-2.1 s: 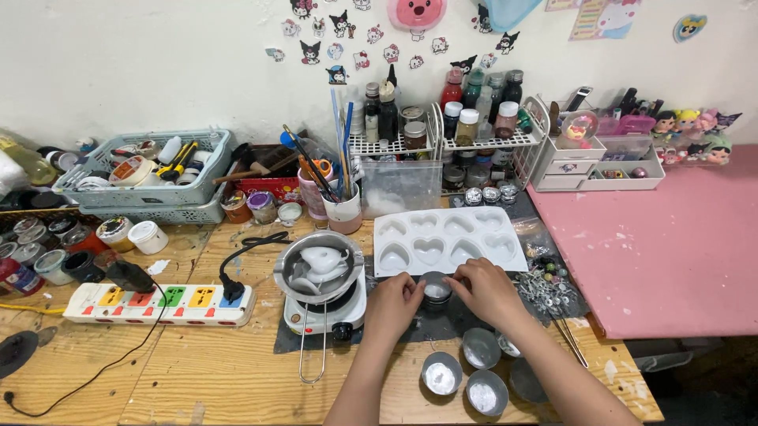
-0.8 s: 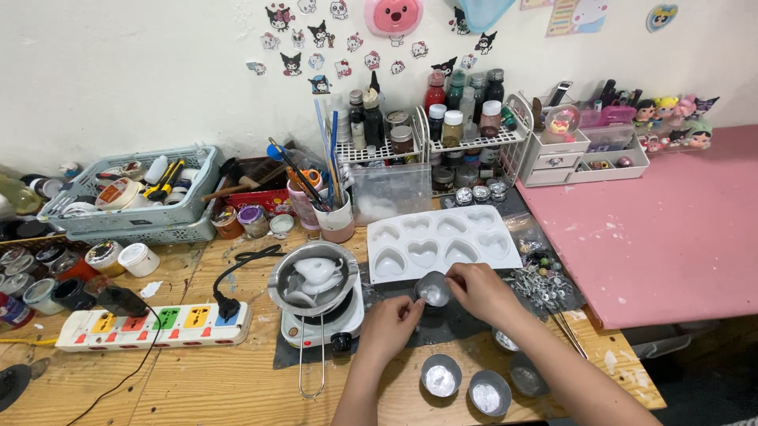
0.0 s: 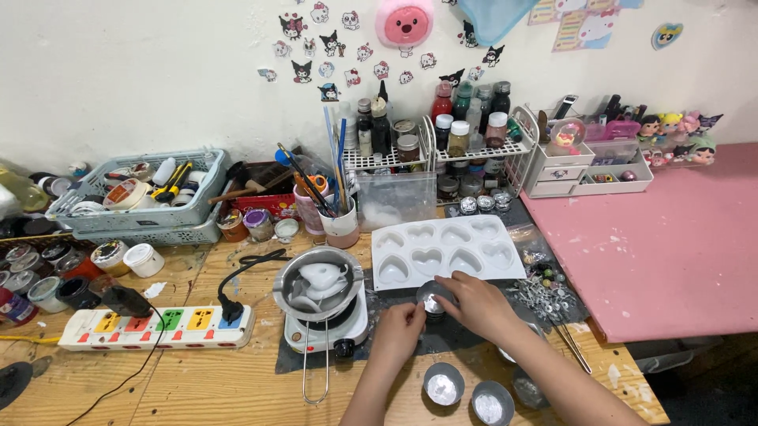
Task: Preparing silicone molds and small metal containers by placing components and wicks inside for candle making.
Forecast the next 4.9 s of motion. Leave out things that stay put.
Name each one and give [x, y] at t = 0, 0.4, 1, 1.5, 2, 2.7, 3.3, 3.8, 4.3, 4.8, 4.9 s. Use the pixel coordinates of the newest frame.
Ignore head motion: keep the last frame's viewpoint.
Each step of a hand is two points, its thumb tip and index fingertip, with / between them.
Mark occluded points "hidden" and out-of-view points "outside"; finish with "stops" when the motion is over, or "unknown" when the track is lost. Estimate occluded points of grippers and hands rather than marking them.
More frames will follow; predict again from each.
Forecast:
small metal cup: [443, 385] [437, 380] [399, 410] [431, 322] [435, 299] hidden hidden hidden hidden hidden hidden
small metal cup: [509, 353] [509, 353] [509, 353] [509, 353] [509, 353] [465, 302] [434, 292] [434, 292] hidden hidden hidden
small metal cup: [491, 404] [491, 404] [491, 404] [491, 404] [491, 404] [491, 404] [491, 404] [470, 353] [431, 290] stops
small metal cup: [529, 388] [529, 388] [529, 388] [529, 388] [529, 388] [529, 388] [529, 388] [529, 388] [529, 388] [486, 335] [469, 313]
left hand: [423, 303]/[420, 325] [433, 361]/[416, 365] [428, 350]/[417, 353] [425, 305]/[427, 306] [432, 306]/[430, 299] [459, 300]/[454, 282] [469, 335]/[443, 348] [456, 345]/[439, 351] [429, 288]/[413, 287] [475, 328]/[462, 340] [451, 301]/[440, 311]
right hand: [437, 300]/[438, 278] [447, 360]/[462, 344] [411, 418]/[421, 361] [441, 350]/[446, 320] [460, 312]/[455, 287] [477, 294]/[479, 289] [470, 291]/[473, 277] [476, 342]/[477, 334] [475, 291]/[477, 277] [499, 327]/[500, 322] [482, 300]/[477, 287]

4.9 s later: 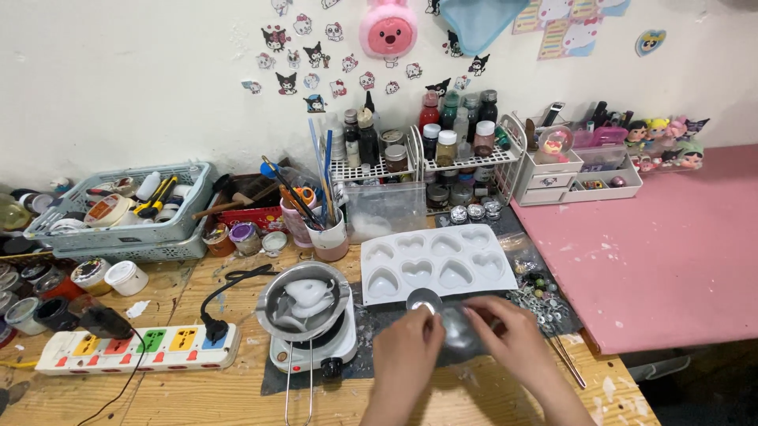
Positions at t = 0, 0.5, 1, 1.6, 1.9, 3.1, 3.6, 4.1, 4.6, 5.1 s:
small metal cup: [458, 329] [419, 305] [406, 304] stops
small clear zip bag: [520, 253] [520, 253] [520, 253] [520, 253] [521, 250] [460, 322] [460, 328] [461, 331] [470, 325] [467, 330]
left hand: [440, 318]/[429, 328] [403, 300]/[402, 296] [404, 299]/[388, 284] [437, 314]/[419, 285] [469, 329]/[472, 304] [450, 311]/[453, 323] [463, 324]/[462, 331] [460, 321]/[460, 328] [460, 323]/[455, 334] [490, 353]/[462, 292]
right hand: [472, 315]/[466, 302] [427, 311]/[421, 283] [411, 334]/[419, 284] [431, 313]/[442, 269] [519, 258]/[521, 243] [480, 322]/[476, 315] [466, 323]/[466, 310] [462, 333]/[467, 334] [481, 315]/[482, 324] [485, 326]/[487, 330]

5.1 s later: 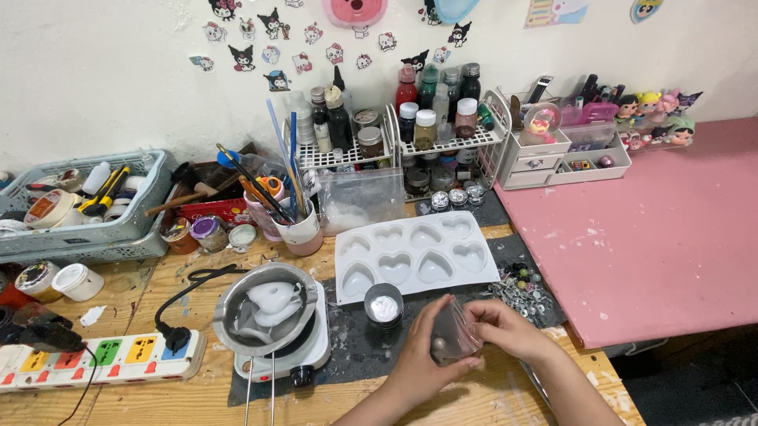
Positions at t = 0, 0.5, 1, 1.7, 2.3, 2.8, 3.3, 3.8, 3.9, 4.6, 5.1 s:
small clear zip bag: [452, 333] [446, 324] [444, 320] [449, 313] [444, 308] [445, 311] stops
left hand: [476, 365]/[447, 297] [464, 350]/[440, 297] [455, 335]/[442, 300] [453, 326]/[443, 285] [453, 322]/[436, 281] [455, 325]/[438, 284] stops
right hand: [472, 330]/[473, 333] [451, 338]/[455, 326] [459, 319]/[449, 319] [522, 287]/[525, 279] [489, 282]/[482, 274] [530, 278]/[528, 270] [528, 275]/[528, 271] [526, 275]/[529, 272] [524, 267]/[532, 264] [526, 274]/[521, 256] [518, 267]/[526, 258]

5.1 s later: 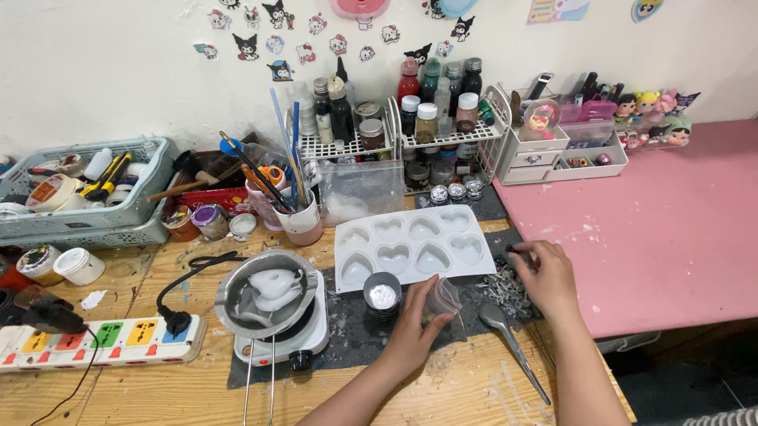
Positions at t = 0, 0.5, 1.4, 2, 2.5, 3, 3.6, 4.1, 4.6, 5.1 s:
right hand: [512, 257]/[519, 249] [504, 259]/[501, 248] [512, 250]/[514, 252] [464, 294]/[455, 282] [508, 273]/[503, 262] [515, 282]/[507, 264] [515, 280]/[513, 270] [519, 279]/[521, 269] [471, 283]/[469, 279] [531, 250]/[529, 239]

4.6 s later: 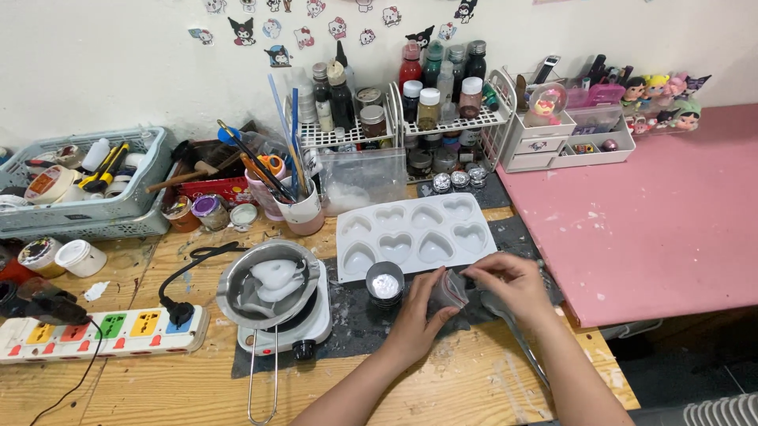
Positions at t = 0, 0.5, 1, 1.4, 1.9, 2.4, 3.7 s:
right hand: [475, 275]/[473, 270] [536, 241]/[534, 230] [519, 267]/[522, 261] [520, 265]/[520, 252] [484, 273]/[482, 266] [525, 262]/[517, 248] [513, 257]/[514, 257]

